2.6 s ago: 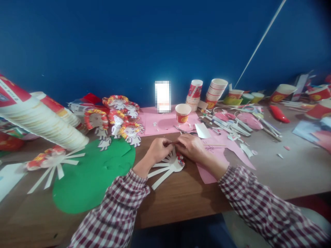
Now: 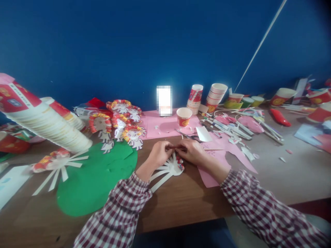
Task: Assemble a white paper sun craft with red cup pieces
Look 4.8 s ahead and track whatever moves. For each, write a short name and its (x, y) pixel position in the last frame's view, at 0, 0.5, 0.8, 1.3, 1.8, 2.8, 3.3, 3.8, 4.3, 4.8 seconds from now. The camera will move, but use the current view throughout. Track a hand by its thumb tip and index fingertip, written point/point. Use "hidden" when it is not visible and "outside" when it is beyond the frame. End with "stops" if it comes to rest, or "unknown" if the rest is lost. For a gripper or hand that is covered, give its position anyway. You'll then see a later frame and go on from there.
left hand: (173, 149)/(174, 149) (173, 150)/(174, 150) (174, 150)/(176, 147) (172, 151)/(174, 151) (174, 147)/(174, 153) (175, 150)/(174, 142) (175, 152)/(177, 147) (174, 150)/(174, 143) (160, 132)/(161, 129) (172, 144)/(174, 143)

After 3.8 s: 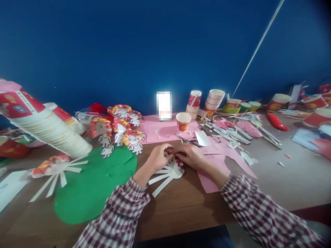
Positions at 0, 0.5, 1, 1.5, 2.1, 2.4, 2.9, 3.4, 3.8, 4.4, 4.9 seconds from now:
left hand: (174, 154)/(174, 148) (160, 137)/(161, 134) (171, 149)/(174, 148) (174, 153)/(174, 157) (173, 153)/(172, 158) (173, 154)/(173, 157) (172, 156)/(173, 156) (172, 157)/(173, 157) (172, 158)/(174, 157) (174, 155)/(176, 156) (173, 154)/(173, 158)

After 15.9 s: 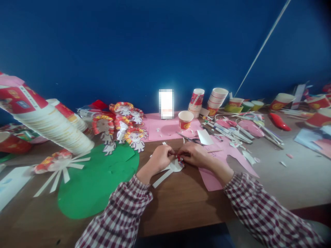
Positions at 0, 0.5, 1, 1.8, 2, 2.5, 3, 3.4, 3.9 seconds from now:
thin wooden stick: (209, 151) (210, 151) (210, 151) (210, 151) (214, 150) (216, 151) stops
left hand: (176, 156)/(175, 157) (176, 156)/(175, 157) (176, 156)/(175, 157) (176, 156)/(175, 157) (175, 156)/(175, 157) (174, 154)/(177, 154) (171, 147)/(171, 147) (170, 147)/(165, 146) (169, 151)/(172, 147)
right hand: (181, 156)/(177, 156) (181, 156)/(178, 156) (181, 156)/(178, 156) (182, 156)/(179, 156) (184, 152)/(183, 152) stops

